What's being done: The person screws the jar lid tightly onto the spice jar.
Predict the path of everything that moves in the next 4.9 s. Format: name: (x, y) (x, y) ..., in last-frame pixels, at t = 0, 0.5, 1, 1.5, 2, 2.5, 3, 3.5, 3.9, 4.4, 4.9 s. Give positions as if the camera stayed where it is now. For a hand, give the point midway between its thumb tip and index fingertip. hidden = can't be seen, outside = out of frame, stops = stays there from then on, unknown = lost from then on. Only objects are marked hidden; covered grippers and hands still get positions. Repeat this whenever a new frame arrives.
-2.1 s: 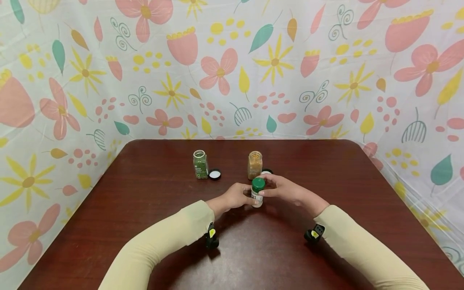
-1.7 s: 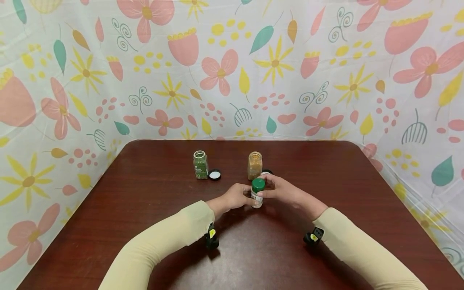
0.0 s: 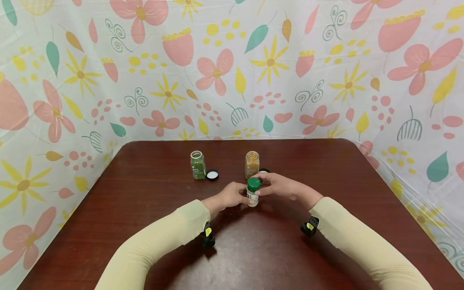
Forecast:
white spice bottle with green cap: (253, 193) (253, 193) (253, 192) (253, 192) (253, 192) (253, 193) (253, 193) (253, 193) (251, 192) (245, 191) (239, 191)
left hand: (263, 198) (263, 198) (263, 198) (263, 198) (263, 198) (263, 198) (263, 198) (263, 199) (261, 198) (256, 197) (249, 197)
right hand: (258, 188) (258, 188) (258, 187) (258, 186) (259, 186) (259, 186) (258, 186) (259, 187) (263, 188) (266, 192) (268, 194)

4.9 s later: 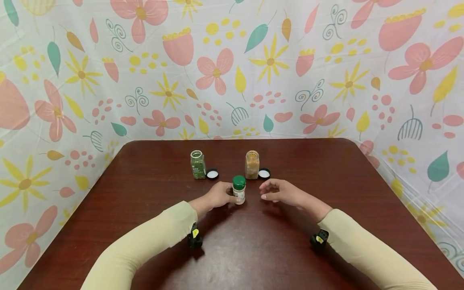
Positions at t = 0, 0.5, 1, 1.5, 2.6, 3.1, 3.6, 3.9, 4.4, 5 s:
white spice bottle with green cap: (239, 190) (232, 190) (225, 189) (214, 188) (185, 185) (178, 183) (166, 178) (158, 174) (152, 171) (144, 168)
left hand: (249, 196) (242, 196) (235, 196) (224, 195) (197, 191) (188, 189) (176, 185) (169, 180) (162, 176) (153, 174)

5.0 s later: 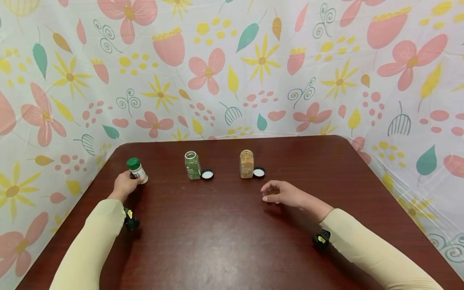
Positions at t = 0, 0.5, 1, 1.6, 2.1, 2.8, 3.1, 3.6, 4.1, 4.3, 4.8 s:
left hand: (147, 177) (140, 175) (142, 172) (138, 178) (167, 185) (216, 182) (230, 174) (243, 165) (247, 160) (248, 160) (252, 159)
right hand: (269, 195) (270, 195) (270, 195) (272, 193) (274, 192) (277, 187) (275, 182) (273, 173) (272, 170) stops

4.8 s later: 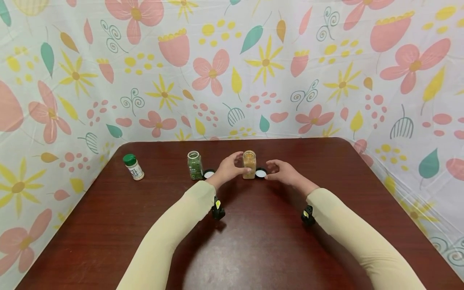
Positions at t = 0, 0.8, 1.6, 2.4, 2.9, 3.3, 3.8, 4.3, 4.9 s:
glass jar of tan spice: (249, 165) (249, 165) (249, 165) (249, 166) (249, 169) (248, 171) (248, 175) (247, 178) (247, 184)
left hand: (254, 160) (256, 162) (256, 162) (256, 163) (255, 166) (255, 168) (255, 172) (255, 175) (254, 181)

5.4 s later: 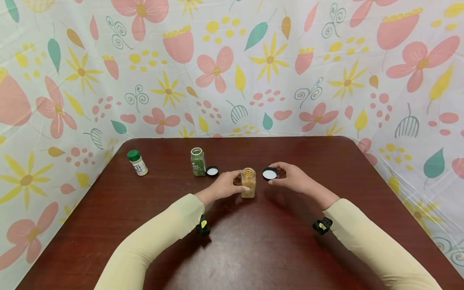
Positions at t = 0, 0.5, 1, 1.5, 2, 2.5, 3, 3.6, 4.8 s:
black jar lid with white liner: (270, 174) (266, 174) (266, 177) (265, 179) (265, 179) (263, 177) (258, 174) (248, 175) (249, 177)
right hand: (277, 176) (273, 176) (272, 179) (272, 181) (271, 181) (269, 178) (263, 176) (255, 178) (255, 181)

